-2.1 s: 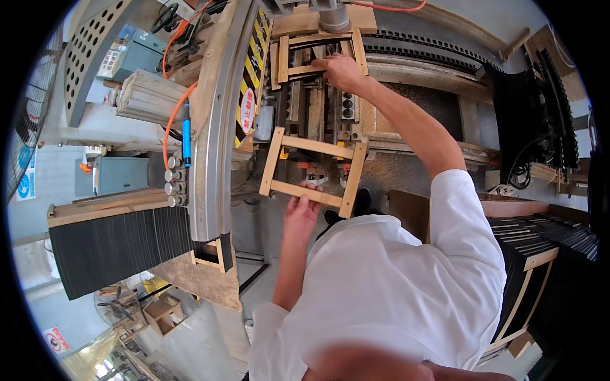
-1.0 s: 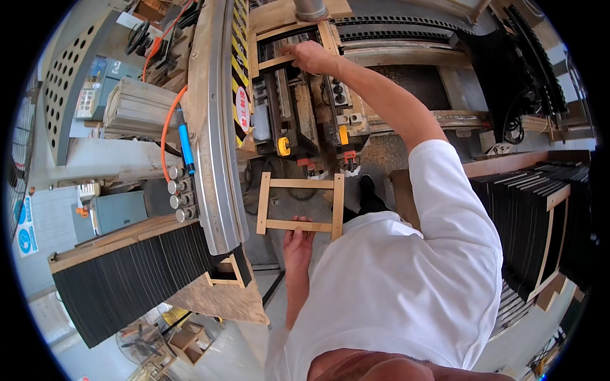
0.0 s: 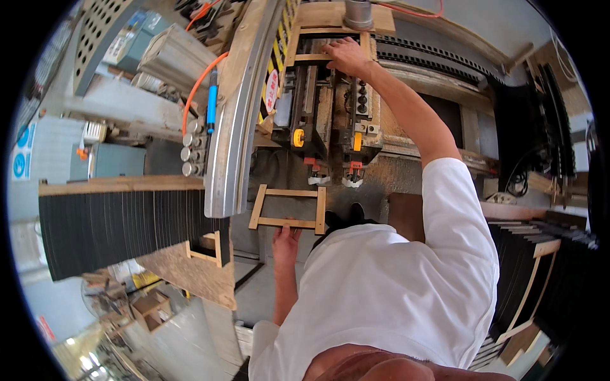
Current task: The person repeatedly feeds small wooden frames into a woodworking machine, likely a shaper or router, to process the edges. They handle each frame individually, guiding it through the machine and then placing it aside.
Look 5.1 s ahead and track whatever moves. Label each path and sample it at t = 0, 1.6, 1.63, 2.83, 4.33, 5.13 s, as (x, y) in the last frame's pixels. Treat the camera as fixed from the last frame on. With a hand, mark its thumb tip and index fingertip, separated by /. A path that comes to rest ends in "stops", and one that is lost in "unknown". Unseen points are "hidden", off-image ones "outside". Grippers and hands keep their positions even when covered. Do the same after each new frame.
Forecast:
small wooden frame: (289, 209) (199, 257) (199, 253) (202, 248) stops
small wooden frame: (329, 46) (329, 63) (329, 63) (329, 63) (329, 67) (330, 103)
small wooden frame: (529, 291) hidden hidden (534, 283) (394, 98) (338, 53)
left hand: (286, 225)/(286, 218) (205, 267)/(205, 263) (205, 265)/(205, 261) (313, 208)/(313, 204) (328, 78)/(332, 78) (324, 124)/(325, 116)
right hand: (331, 65)/(325, 49) (288, 176)/(282, 167) (289, 185)/(285, 176) (528, 289)/(538, 283) (391, 126)/(385, 113) (344, 73)/(331, 63)

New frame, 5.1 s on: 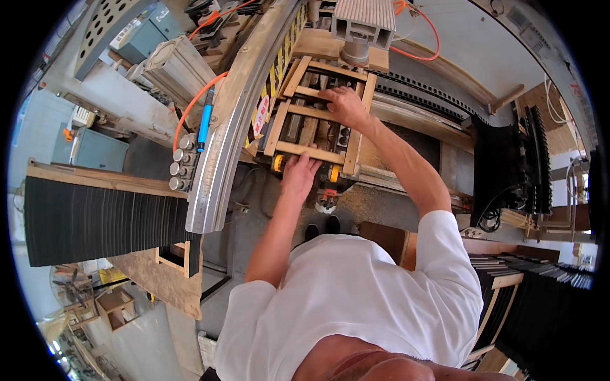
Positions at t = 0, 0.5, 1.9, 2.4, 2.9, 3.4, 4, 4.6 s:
small wooden frame: (314, 134) (301, 198) (261, 228) (259, 245) (211, 277) (169, 259) (175, 252) (171, 257)
small wooden frame: (330, 86) (322, 77) (322, 76) (318, 76) (316, 72) (323, 89) stops
left hand: (305, 152)/(307, 144) (289, 224)/(290, 212) (256, 243)/(257, 237) (260, 252)/(261, 246) (213, 285)/(212, 280) (170, 271)/(170, 267) (180, 264)/(174, 264) (270, 241)/(271, 234)
right hand: (332, 105)/(321, 94) (322, 97)/(314, 86) (322, 99)/(325, 85) (324, 95)/(325, 80) (324, 91)/(327, 72) (281, 161)/(280, 150) (287, 226)/(288, 217) (487, 308)/(500, 302)

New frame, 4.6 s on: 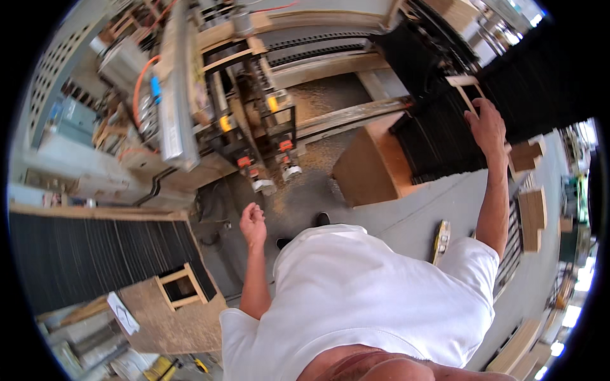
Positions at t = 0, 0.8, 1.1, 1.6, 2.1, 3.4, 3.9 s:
small wooden frame: (232, 52) (232, 52) (232, 52) (226, 67) (233, 70) (236, 178) (242, 173)
small wooden frame: (479, 114) (444, 68) (376, 57) (279, 53) (241, 69) (227, 54) (225, 58)
left hand: (257, 208)/(256, 203) (233, 84)/(237, 86) (224, 61)/(228, 70) (237, 81)/(240, 80) (244, 94)/(242, 88) (244, 209)/(243, 203) (246, 202)/(244, 199)
right hand: (468, 111)/(474, 100) (453, 104)/(450, 88) (393, 92)/(383, 77) (289, 73)/(281, 67) (253, 83)/(241, 78) (233, 65)/(220, 62) (228, 69)/(216, 62)

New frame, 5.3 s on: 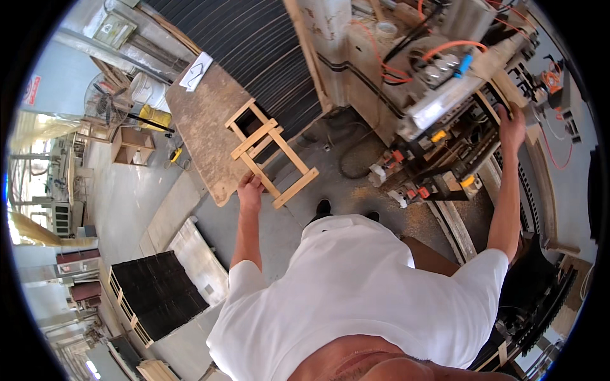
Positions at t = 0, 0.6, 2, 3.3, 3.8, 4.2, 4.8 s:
small wooden frame: (275, 163) (253, 129) stops
small wooden frame: (498, 103) hidden (498, 111) (493, 127) (484, 132) (469, 168) (437, 187)
small wooden frame: (476, 375) (476, 375) (476, 371) (502, 136) (495, 118) (493, 111) (491, 108)
left hand: (258, 174)/(259, 169) (240, 138)/(240, 138) (349, 170)/(350, 160) (473, 138)/(476, 133) (465, 134)/(467, 131) (435, 173)/(439, 166) (399, 194)/(405, 187)
right hand: (501, 108)/(511, 104) (416, 174)/(419, 168) (474, 365)/(484, 365) (489, 148)/(492, 136) (489, 135)/(490, 121) (487, 127)/(489, 114) (486, 121)/(492, 107)

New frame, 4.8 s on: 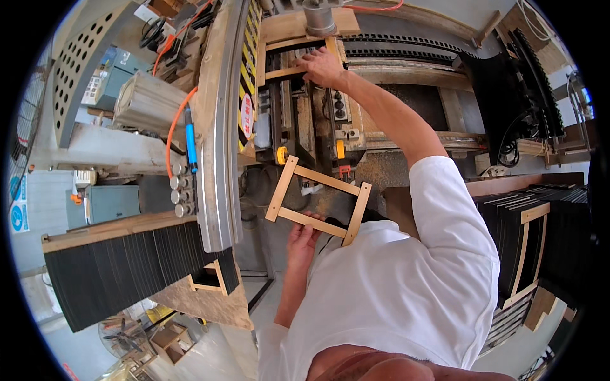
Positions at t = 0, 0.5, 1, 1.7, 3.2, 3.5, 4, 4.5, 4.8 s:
small wooden frame: (318, 200) (316, 219) (295, 222) (260, 270) (202, 285) (203, 277) stops
small wooden frame: (530, 254) (530, 254) (530, 254) (530, 254) (530, 254) (526, 262) (534, 239) (501, 203) (437, 141)
left hand: (310, 226)/(310, 213) (310, 244)/(309, 233) (291, 245)/(288, 236) (262, 288)/(259, 282) (227, 270)/(219, 268) (222, 266)/(210, 263) (306, 212)/(299, 201) (295, 72)/(296, 79) (295, 72)/(294, 79)
right hand: (306, 77)/(296, 61) (306, 78)/(301, 65) (304, 78)/(297, 63) (305, 74)/(304, 57) (388, 239)/(389, 229) (511, 257)/(521, 253) (519, 274)/(526, 268) (485, 267)/(493, 263) (441, 195)/(444, 187)

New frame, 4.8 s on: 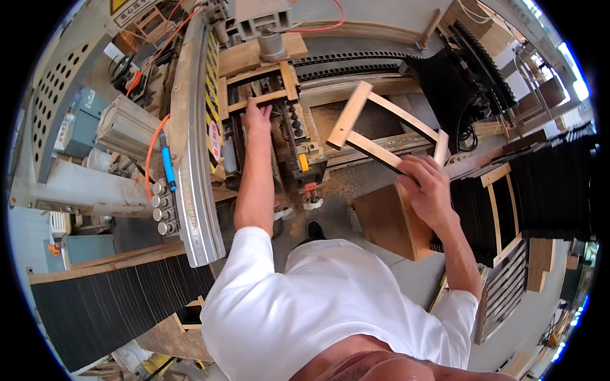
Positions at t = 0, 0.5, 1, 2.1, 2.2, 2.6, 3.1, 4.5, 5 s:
small wooden frame: (257, 90) (265, 114) (276, 145) (284, 230) (280, 233) (277, 238) (273, 244) (192, 310) (188, 313)
small wooden frame: (389, 131) (270, 108) (259, 85) (256, 85) (255, 85) (253, 86) (255, 85) (249, 112) (249, 112)
left hand: (252, 98)/(252, 105) (271, 135)/(272, 127) (270, 167)/(269, 159) (280, 254)/(279, 244) (278, 256)/(277, 246) (278, 260)/(275, 253) (273, 265)/(270, 258) (195, 317)/(192, 322) (211, 302)/(200, 302)
right hand: (403, 176)/(404, 168) (288, 129)/(284, 121) (273, 100)/(267, 95) (267, 98)/(262, 88) (266, 98)/(262, 89) (264, 101)/(259, 88) (264, 100)/(260, 88) (292, 247)/(290, 244) (340, 232)/(342, 226)

